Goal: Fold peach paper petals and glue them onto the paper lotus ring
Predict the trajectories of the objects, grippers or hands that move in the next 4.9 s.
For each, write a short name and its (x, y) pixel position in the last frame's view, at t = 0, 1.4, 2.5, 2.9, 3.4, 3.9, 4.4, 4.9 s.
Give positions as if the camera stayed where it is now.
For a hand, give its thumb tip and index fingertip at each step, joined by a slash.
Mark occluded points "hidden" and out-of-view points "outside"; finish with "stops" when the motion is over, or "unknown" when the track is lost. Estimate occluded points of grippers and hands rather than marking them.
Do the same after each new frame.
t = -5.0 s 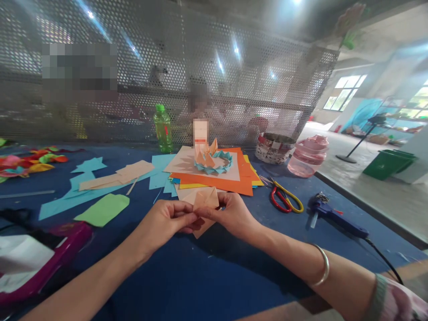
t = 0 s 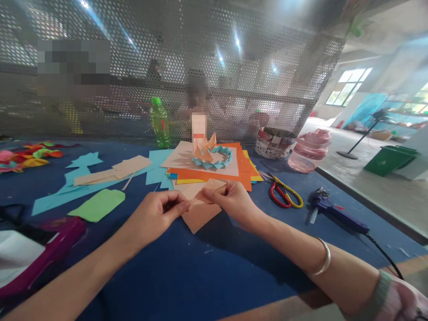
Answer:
folded peach paper petal: (203, 195) (198, 211) (196, 217) (197, 217) (199, 216) (202, 214) stops
left hand: (194, 203)/(186, 214) (186, 212)/(196, 211) (189, 225)/(193, 225) (190, 223)/(192, 227) (194, 219)/(192, 226) (194, 214)/(188, 225) stops
right hand: (201, 191)/(222, 209) (208, 210)/(203, 205) (203, 223)/(208, 223) (203, 222)/(209, 223) (210, 218)/(207, 220) (215, 215)/(210, 220) (210, 213)/(212, 222) (207, 216)/(211, 217)

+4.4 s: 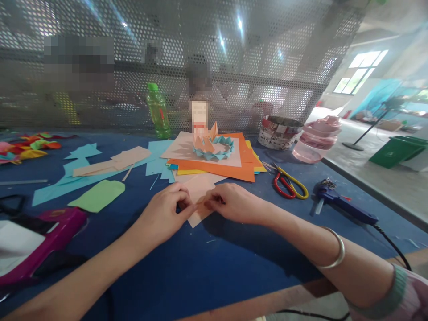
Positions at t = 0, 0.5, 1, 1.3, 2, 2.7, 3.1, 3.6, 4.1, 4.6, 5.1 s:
folded peach paper petal: (203, 204) (203, 203) (203, 203) (203, 205) (198, 204) (197, 203) (194, 199) (198, 180) (195, 194) (195, 208) (195, 210)
left hand: (195, 203)/(187, 214) (198, 203)/(188, 213) (196, 205)/(188, 214) (197, 205)/(186, 206) (188, 205)/(184, 196) (191, 205)/(185, 194) (190, 207)/(185, 194) (188, 183)/(184, 183) (194, 194)/(190, 200) (187, 207)/(193, 204) (185, 212)/(191, 221)
right hand: (211, 204)/(214, 212) (209, 206)/(212, 208) (206, 207)/(212, 208) (210, 208)/(212, 203) (212, 208)/(212, 203) (206, 195)/(206, 197) (201, 201)/(202, 198) (207, 186)/(198, 183) (199, 199)/(194, 202) (201, 212)/(202, 219) (200, 212)/(200, 212)

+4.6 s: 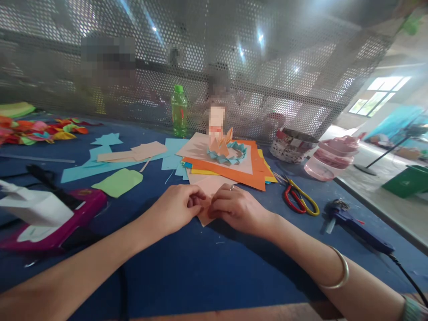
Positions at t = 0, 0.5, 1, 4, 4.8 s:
left hand: (199, 205)/(205, 203) (197, 209)/(201, 219) (192, 216)/(193, 228) unknown
right hand: (213, 212)/(212, 219) (211, 212)/(210, 212) (214, 208)/(215, 211) (212, 202)/(217, 199) (221, 198)/(225, 200)

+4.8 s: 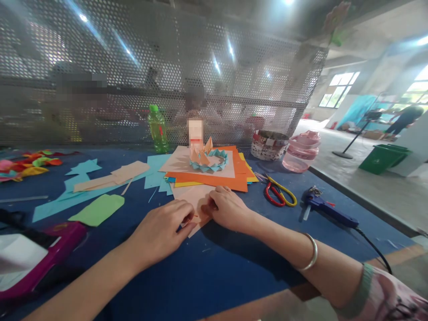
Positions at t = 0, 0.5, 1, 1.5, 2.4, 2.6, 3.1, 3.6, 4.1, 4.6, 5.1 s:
folded peach paper petal: (199, 214) (195, 209) (193, 202) (189, 204) (182, 200) (178, 195) (159, 186) stops
blue hot glue gun: (326, 209) (326, 209) (326, 209) (326, 209) (319, 202) (307, 187) (192, 206) (193, 210) (191, 210) (191, 213) (190, 215)
left hand: (194, 219)/(189, 224) (186, 214)/(190, 219) (195, 209)/(188, 215) (193, 211)/(192, 215) (186, 199)/(186, 200) (181, 193)/(182, 199) (161, 180)/(166, 191) (166, 184)/(171, 193) (168, 183)/(171, 194) (167, 180)/(171, 190) (164, 179)/(167, 189)
right hand: (206, 207)/(211, 208) (197, 201)/(204, 208) (199, 198)/(202, 202) (193, 202)/(192, 203) (322, 208)/(324, 197) (299, 196)/(301, 191) (197, 212)/(203, 212) (200, 217)/(205, 217) (200, 218)/(206, 219) (202, 221)/(209, 222) (202, 223)/(211, 225)

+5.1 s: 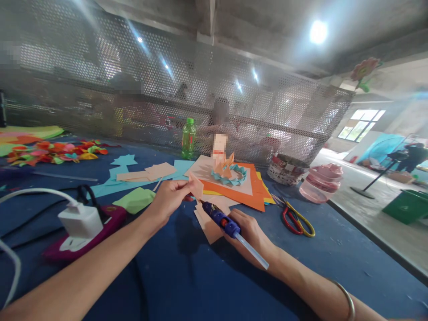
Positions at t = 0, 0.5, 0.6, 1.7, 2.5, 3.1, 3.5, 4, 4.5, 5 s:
folded peach paper petal: (196, 186) (195, 186) (194, 186) (197, 185) (194, 179) (202, 181) (212, 192) (218, 221) (218, 225) (219, 226)
blue hot glue gun: (223, 220) (223, 223) (224, 224) (361, 245) stops
blue and peach paper lotus ring: (228, 173) (228, 173) (228, 173) (228, 173) (228, 173) (207, 214) (210, 214) (216, 214) stops
left hand: (200, 183)/(199, 192) (200, 181)/(198, 191) (200, 181)/(198, 190) (203, 181)/(200, 187) (199, 175)/(197, 180) (201, 179)/(202, 184) (214, 196)/(216, 200) (219, 220)/(225, 223) (217, 225)/(223, 225) (219, 228)/(221, 234)
right hand: (225, 230)/(233, 234) (225, 232)/(235, 236) (226, 232)/(235, 236) (335, 224)/(336, 216) (236, 184)/(235, 186) (223, 238)/(218, 235) (223, 235)/(224, 238) (229, 241)/(227, 249) (228, 238)/(228, 246) (227, 237)/(228, 242)

